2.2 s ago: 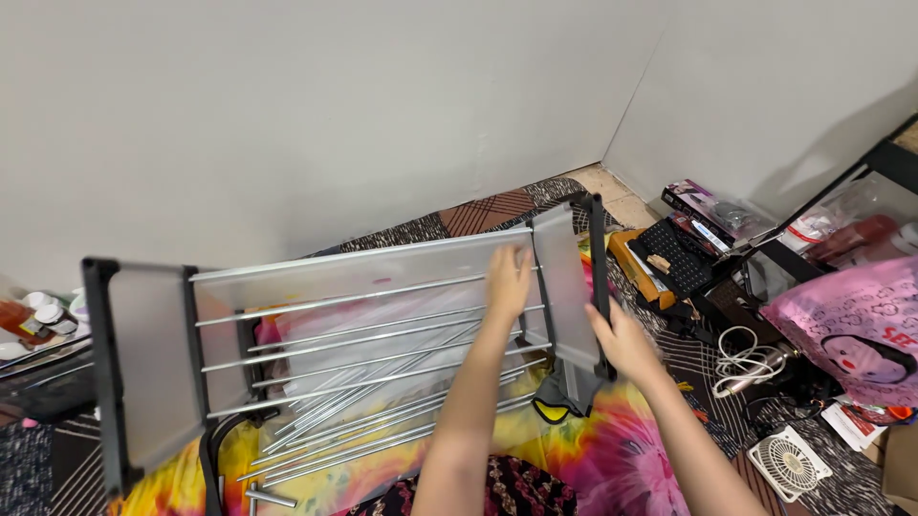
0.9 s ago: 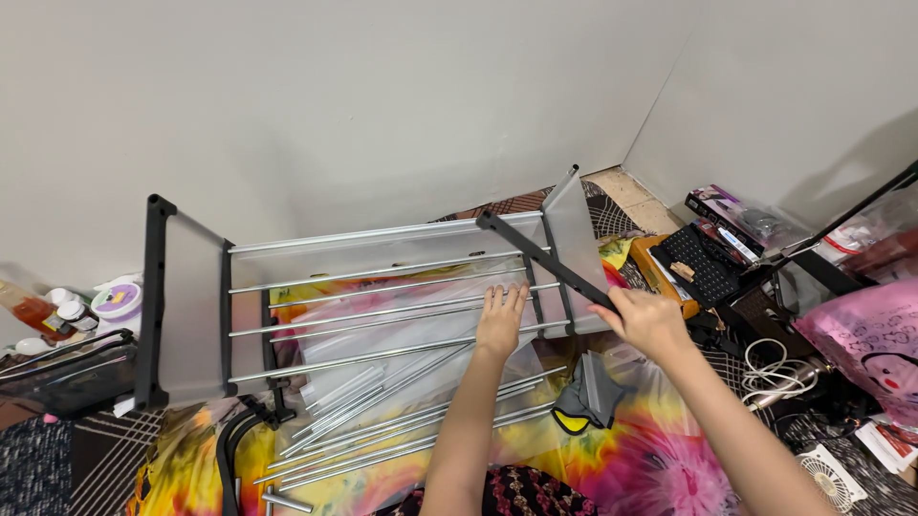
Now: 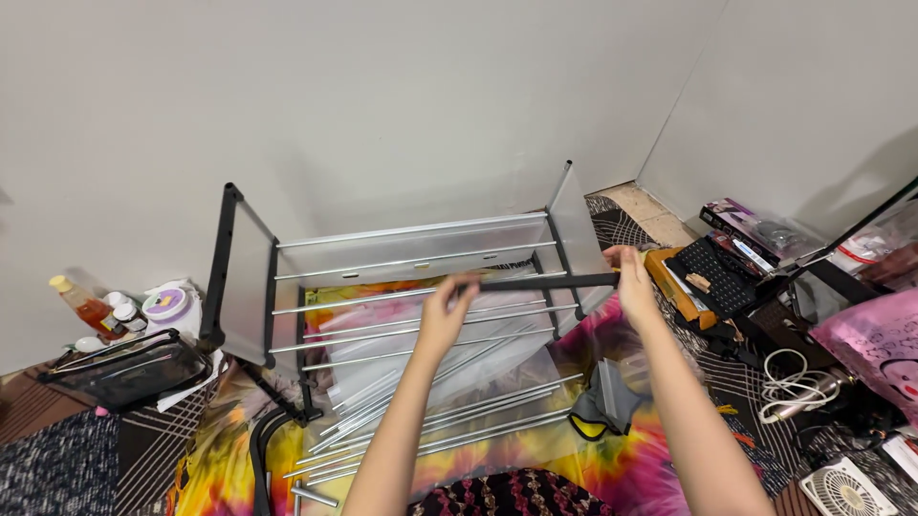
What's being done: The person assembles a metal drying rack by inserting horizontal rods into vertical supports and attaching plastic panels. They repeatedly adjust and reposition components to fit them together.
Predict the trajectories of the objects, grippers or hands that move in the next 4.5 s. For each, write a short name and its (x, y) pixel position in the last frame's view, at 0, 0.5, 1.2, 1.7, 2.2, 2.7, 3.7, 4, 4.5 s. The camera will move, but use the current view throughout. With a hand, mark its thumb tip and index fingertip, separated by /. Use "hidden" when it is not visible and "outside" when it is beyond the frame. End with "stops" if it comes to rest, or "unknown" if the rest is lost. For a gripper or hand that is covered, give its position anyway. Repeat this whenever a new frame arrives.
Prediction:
black plastic connector bar: (542, 282) (604, 341) (675, 383) (648, 315) (698, 277) (680, 270) (616, 229) (615, 228) (578, 235)
left hand: (474, 291)/(474, 281) (598, 443)/(584, 395) (581, 335)/(550, 312) (524, 316)/(494, 276) (528, 332)/(494, 284) stops
right hand: (629, 248)/(606, 255) (611, 240)/(604, 250) (620, 299)/(637, 290) (623, 296)/(637, 294) (631, 301)/(631, 272) (659, 265)/(690, 272) (623, 287)/(638, 258) (613, 280)/(634, 274) (596, 278)/(610, 277)

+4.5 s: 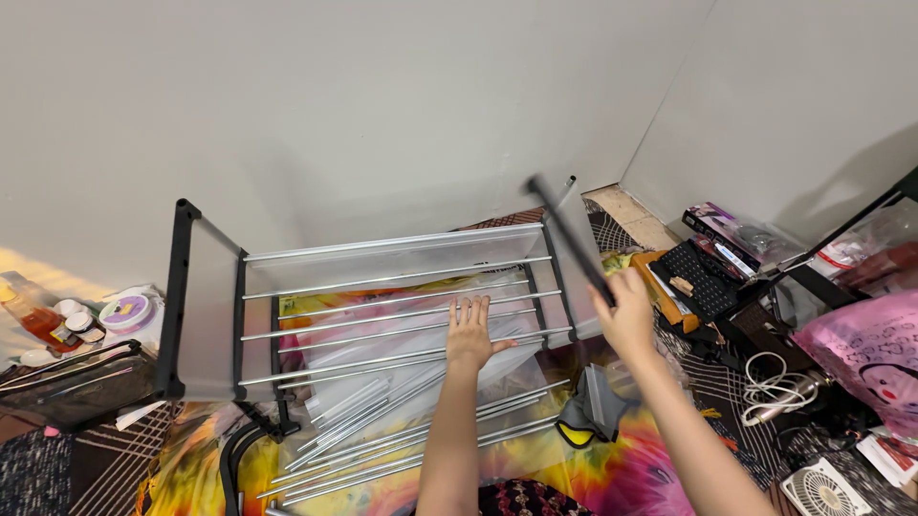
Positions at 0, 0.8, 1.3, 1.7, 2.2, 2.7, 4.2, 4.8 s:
black plastic connector bar: (572, 244) (668, 414) (644, 320) (706, 286) (686, 275) (636, 222) (506, 277) (463, 217)
left hand: (519, 344)/(483, 294) (519, 338)/(485, 288) (518, 338)/(482, 287) (518, 336)/(484, 286) (518, 336)/(482, 287) (515, 334)/(479, 285) (423, 246)/(419, 227) (310, 263)/(279, 213)
right hand: (590, 288)/(604, 287) (673, 368)/(635, 339) (614, 314)/(629, 290) (636, 316)/(624, 294) (683, 295)/(697, 307) (616, 255)/(620, 226) (569, 301)/(547, 271) (602, 211)/(619, 186)

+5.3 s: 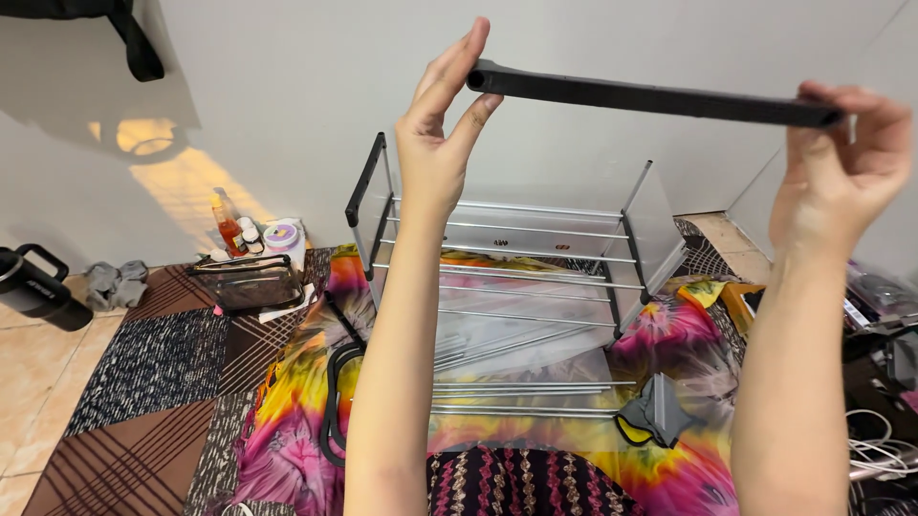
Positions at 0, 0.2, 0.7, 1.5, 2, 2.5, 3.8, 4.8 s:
metal rack with translucent panels: (502, 265) (502, 265) (502, 265) (502, 265) (502, 265) (502, 265) (523, 295) (534, 294)
black plastic connector bar: (653, 97) (603, 127) (394, 318) (355, 331) (358, 331) (382, 302) (359, 353) (359, 353)
left hand: (500, 100)/(483, 42) (468, 161)/(450, 115) (383, 403)/(380, 371) (380, 376)/(370, 367) (378, 370)/(357, 363) (393, 335)/(382, 325) (362, 233)/(344, 214) (383, 236)/(363, 208)
right hand: (798, 123)/(841, 113) (748, 127)/(779, 99) (445, 268)/(444, 246) (361, 354)/(360, 336) (366, 363)/(367, 347) (413, 306)/(406, 286) (719, 283)/(758, 276) (628, 283)/(649, 262)

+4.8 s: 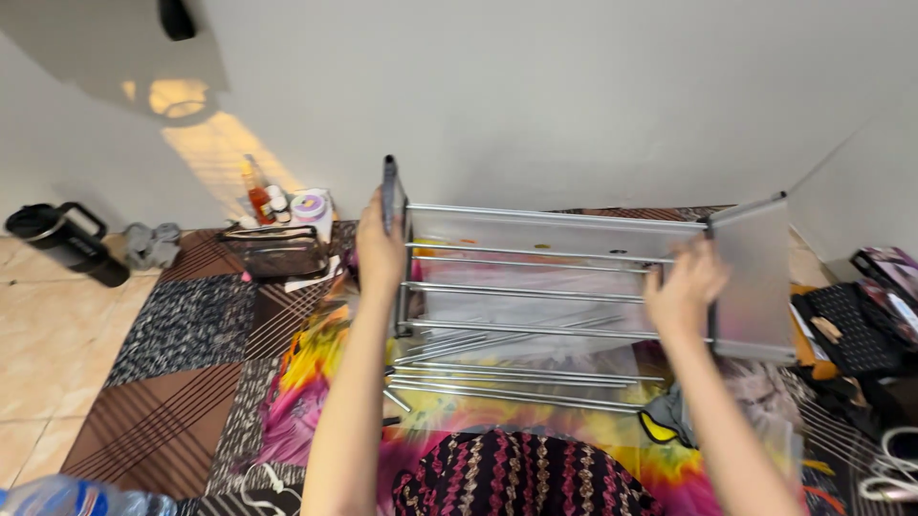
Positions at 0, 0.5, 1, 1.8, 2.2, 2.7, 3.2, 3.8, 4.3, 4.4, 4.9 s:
left hand: (398, 217)/(378, 187) (395, 222)/(380, 216) (398, 256)/(382, 250) (397, 258)/(383, 265) (399, 291)/(383, 304) (404, 299)/(384, 308) (401, 316)/(379, 308) (394, 317)/(392, 308) (395, 333)/(384, 314) (396, 336)/(388, 317) (395, 347)/(391, 324)
right hand: (654, 272)/(678, 251) (500, 316)/(511, 278) (506, 319)/(515, 283) (506, 318)/(515, 282) (505, 315)/(515, 281) (508, 316)/(519, 281) (509, 318)/(517, 283) (500, 304)/(511, 277) (333, 374)/(344, 348) (341, 376)/(347, 348) (391, 356)/(383, 354)

